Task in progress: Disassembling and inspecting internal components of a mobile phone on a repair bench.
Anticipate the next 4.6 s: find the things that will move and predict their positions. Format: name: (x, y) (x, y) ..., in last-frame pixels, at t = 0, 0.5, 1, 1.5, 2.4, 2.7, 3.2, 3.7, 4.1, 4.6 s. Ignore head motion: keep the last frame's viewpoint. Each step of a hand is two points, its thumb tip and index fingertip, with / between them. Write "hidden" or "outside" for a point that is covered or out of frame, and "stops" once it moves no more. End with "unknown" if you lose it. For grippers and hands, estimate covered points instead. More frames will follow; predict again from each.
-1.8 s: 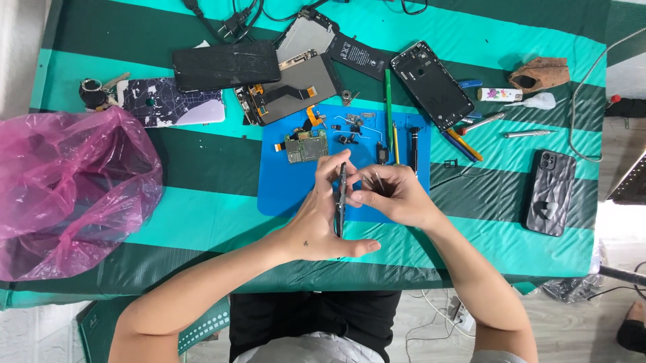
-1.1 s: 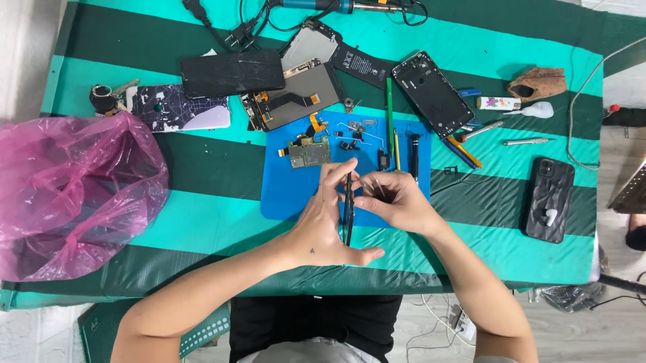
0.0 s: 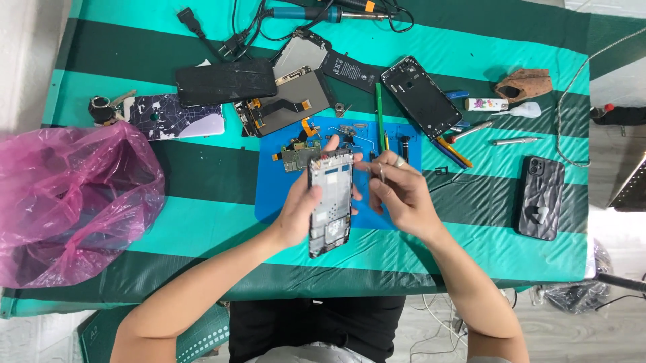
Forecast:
phone midframe with silver plate: (330, 204) (333, 208) (332, 196) (350, 199) (355, 212) (357, 214) (358, 215) (345, 189) (330, 211) (339, 197)
silver metal tweezers: (383, 177) (391, 181) (391, 199) (387, 212) (384, 231) (385, 234) (386, 231) (405, 220) (444, 136) (492, 127)
left hand: (319, 189)/(339, 139) (325, 178)/(364, 163) (303, 183)/(349, 165) (356, 239)/(361, 159) (367, 258)/(373, 175) (369, 261)/(372, 176) (372, 261)/(374, 177) (354, 231)/(350, 154) (356, 197)/(349, 162) (342, 220)/(343, 162)
right hand: (378, 179)/(359, 167) (379, 183)/(379, 175) (375, 189)/(372, 174) (376, 190)/(371, 169) (371, 204)/(375, 186) (371, 205)/(374, 188) (371, 208)/(379, 190) (388, 187)/(395, 172) (428, 134)/(440, 121) (470, 122)/(483, 125)

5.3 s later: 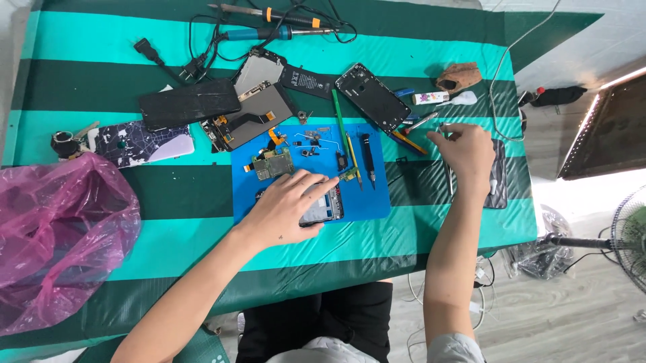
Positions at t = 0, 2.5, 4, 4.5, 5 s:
left hand: (317, 222)/(334, 183) (324, 224)/(339, 175) (325, 221)/(340, 175) (328, 219)/(343, 178) (330, 219)/(342, 176)

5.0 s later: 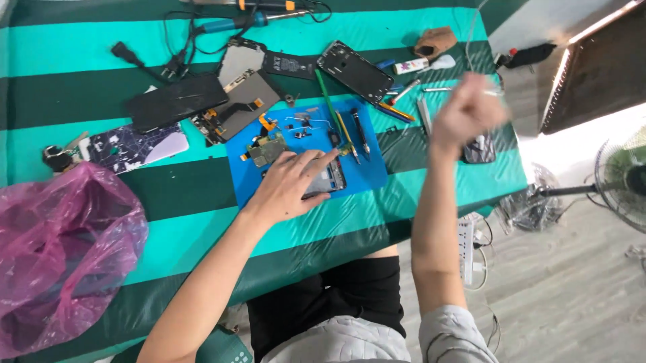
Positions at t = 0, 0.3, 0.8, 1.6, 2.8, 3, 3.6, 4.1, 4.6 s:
left hand: (330, 195)/(336, 151) (334, 195)/(341, 155) (338, 195)/(341, 163) (336, 190)/(337, 162) (339, 190)/(341, 167) (339, 193)/(341, 170) (324, 203)/(328, 170) (322, 202)/(325, 168) (313, 210)/(320, 168)
right hand: (476, 90)/(465, 111) (404, 91)/(416, 117) (387, 94)/(395, 122) (365, 112)/(380, 137) (363, 118)/(379, 148) (370, 117)/(385, 147) (362, 118)/(383, 139) (369, 113)/(390, 136) (351, 148)/(361, 140)

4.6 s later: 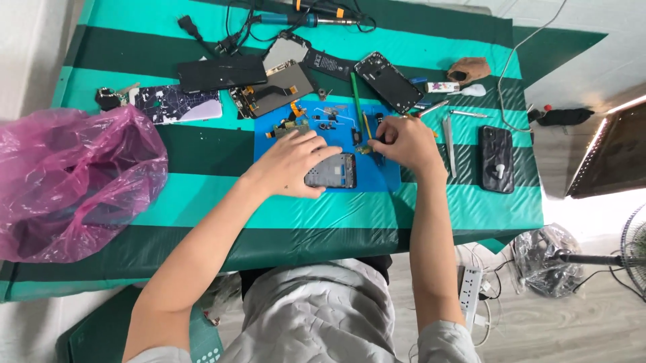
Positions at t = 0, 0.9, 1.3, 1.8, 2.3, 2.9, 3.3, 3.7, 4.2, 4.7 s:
green phone motherboard: (291, 129) (291, 129) (291, 129) (291, 129) (291, 129) (298, 131) (305, 126) (345, 120) (334, 122) (277, 77)
thin yellow screwdriver: (367, 128) (367, 128) (382, 125) (379, 131) (378, 117) (378, 117) hidden hidden hidden hidden
black precision screwdriver: (381, 122) (385, 140) hidden hidden hidden hidden hidden hidden hidden (384, 113)
left hand: (322, 189)/(338, 151) (322, 186)/(333, 152) (323, 186)/(333, 151) (291, 126)/(298, 117) (294, 126)/(302, 124) (293, 142)/(292, 115) (304, 125)/(302, 118) (304, 115)/(310, 116) (320, 130)/(319, 111) (271, 94)/(268, 89)
right hand: (370, 143)/(381, 138) (378, 133)/(380, 133) (384, 129)/(385, 130) (380, 132)/(382, 132) (368, 160)/(370, 146) (367, 145)/(368, 136) (354, 135)/(352, 123) (357, 121)/(359, 120) (347, 124)/(350, 123) (322, 124)/(339, 119)

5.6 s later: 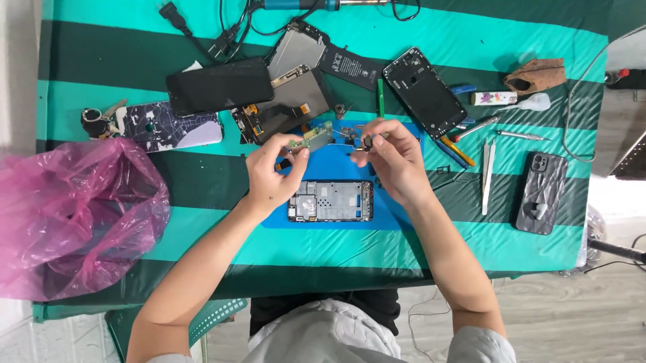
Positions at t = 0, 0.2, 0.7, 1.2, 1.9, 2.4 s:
green phone motherboard: (314, 138) (319, 142) (320, 134) (330, 139) (326, 140) (324, 145)
small black camera module: (365, 144) (370, 146) (352, 143) (349, 131) (342, 136) hidden
left hand: (305, 148)/(304, 142) (308, 148)/(308, 143) (311, 148)/(309, 141) (323, 143)/(321, 141) (328, 145)/(334, 129) (331, 146)/(334, 135)
right hand: (374, 137)/(368, 136) (379, 140)/(373, 139) (353, 148)/(354, 130) (350, 136)/(355, 127) (344, 139)/(356, 132) (339, 143)/(359, 132)

